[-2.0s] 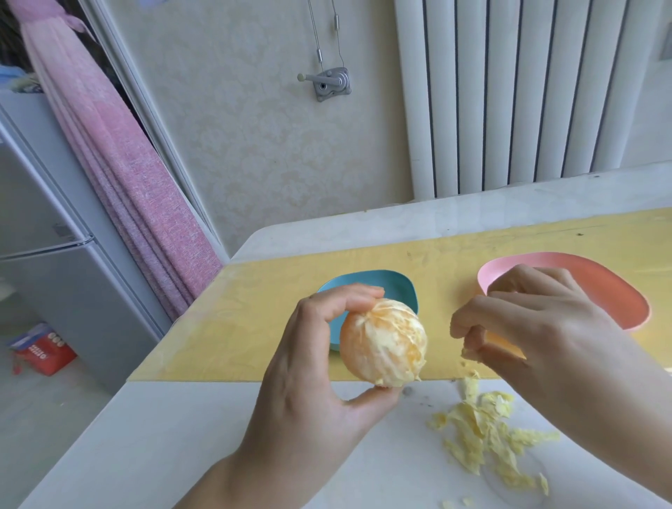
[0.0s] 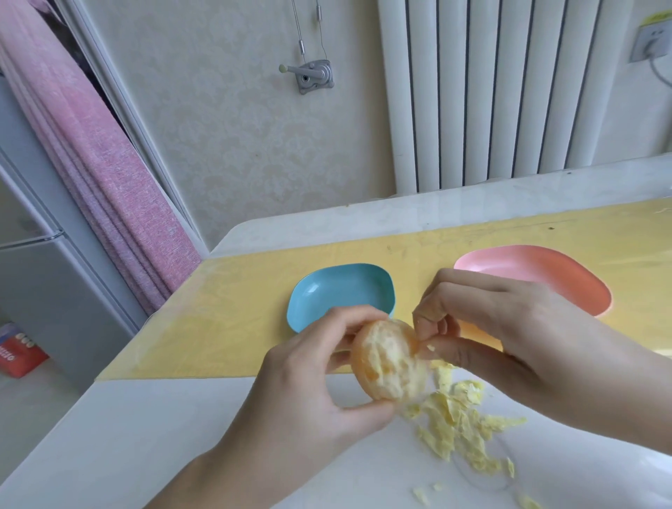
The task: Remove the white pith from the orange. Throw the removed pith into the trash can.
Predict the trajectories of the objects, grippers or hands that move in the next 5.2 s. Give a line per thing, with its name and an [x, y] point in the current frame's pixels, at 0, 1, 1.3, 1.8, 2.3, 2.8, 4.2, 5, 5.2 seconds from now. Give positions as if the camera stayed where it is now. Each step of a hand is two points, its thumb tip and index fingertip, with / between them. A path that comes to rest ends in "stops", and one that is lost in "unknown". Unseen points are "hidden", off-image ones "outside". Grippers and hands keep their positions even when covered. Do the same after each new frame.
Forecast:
peeled orange: [390, 360] [380, 332] [390, 316] [501, 323] [539, 332] [579, 334] [521, 321] [339, 290] [342, 291]
left hand: [405, 416]/[404, 322] [368, 309]/[420, 353] [382, 292]/[432, 334] [492, 298]/[567, 364] [566, 320]/[563, 345] [634, 335]/[594, 337] [575, 352]/[499, 310] [355, 309]/[332, 270] [359, 308]/[335, 269]
right hand: [484, 342]/[482, 345] [555, 362]/[547, 371] [578, 377]/[556, 377] [614, 325]/[587, 315] [616, 346]/[603, 349] [621, 315]/[643, 337] [607, 350]/[641, 356] [535, 391]/[484, 329] [461, 390]/[449, 321]

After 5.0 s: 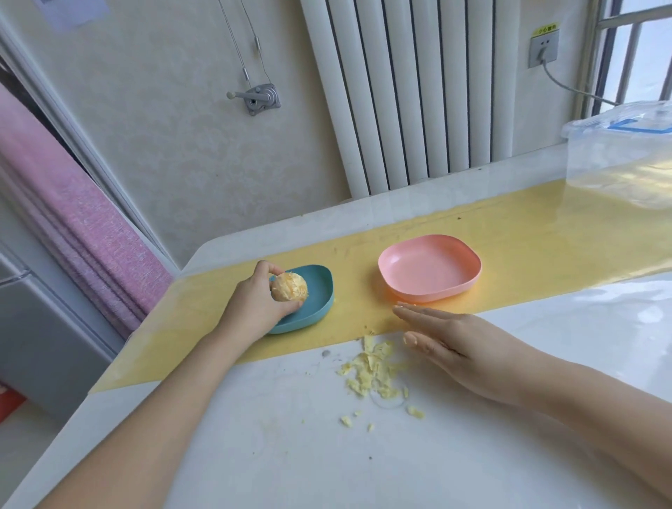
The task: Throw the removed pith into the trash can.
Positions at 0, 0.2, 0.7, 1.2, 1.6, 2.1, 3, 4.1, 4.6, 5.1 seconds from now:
pile of pale orange pith scraps: [373, 372] [373, 372] [353, 391] [351, 436] [381, 451] [381, 451] [381, 451] outside outside outside
left hand: [302, 302]/[281, 273] [304, 300]/[284, 272] [269, 396]/[265, 349] [255, 462]/[262, 393] [239, 458]/[232, 400] [292, 442]/[290, 387] outside/[281, 484] outside outside outside
right hand: [409, 336]/[388, 302] [369, 345]/[368, 300] [362, 469]/[328, 416] [345, 480]/[324, 409] [383, 384]/[391, 326] [409, 417]/[402, 353] [412, 469]/[379, 411] outside outside outside

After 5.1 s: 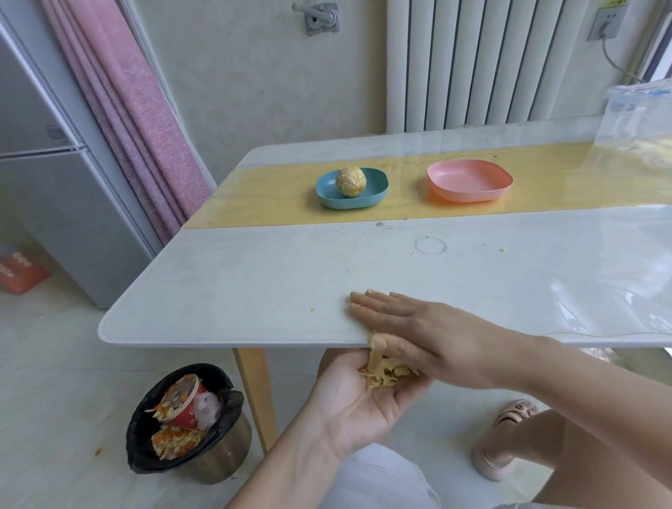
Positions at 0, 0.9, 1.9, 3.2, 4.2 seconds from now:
pile of pale orange pith scraps: [387, 368] [365, 373] [305, 388] [367, 373] [378, 372]
left hand: [395, 347]/[426, 346] [380, 351]/[417, 353] [322, 356]/[348, 344] [382, 354]/[416, 358] [388, 354]/[432, 363]
right hand: [376, 341]/[348, 301] [370, 316]/[348, 286] [293, 370]/[262, 348] [400, 308]/[412, 263] [402, 256]/[404, 246]

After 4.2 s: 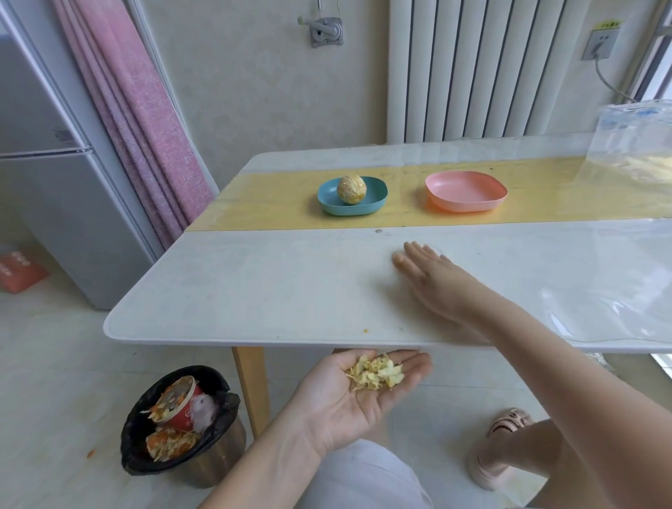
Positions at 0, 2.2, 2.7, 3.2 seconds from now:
pile of pale orange pith scraps: [375, 373] [119, 405] [142, 425] [142, 425]
left hand: [385, 354]/[427, 364] [100, 393]/[130, 392] [106, 369]/[139, 385] [116, 365]/[142, 376]
right hand: [400, 261]/[402, 252] [156, 370]/[155, 367] unknown

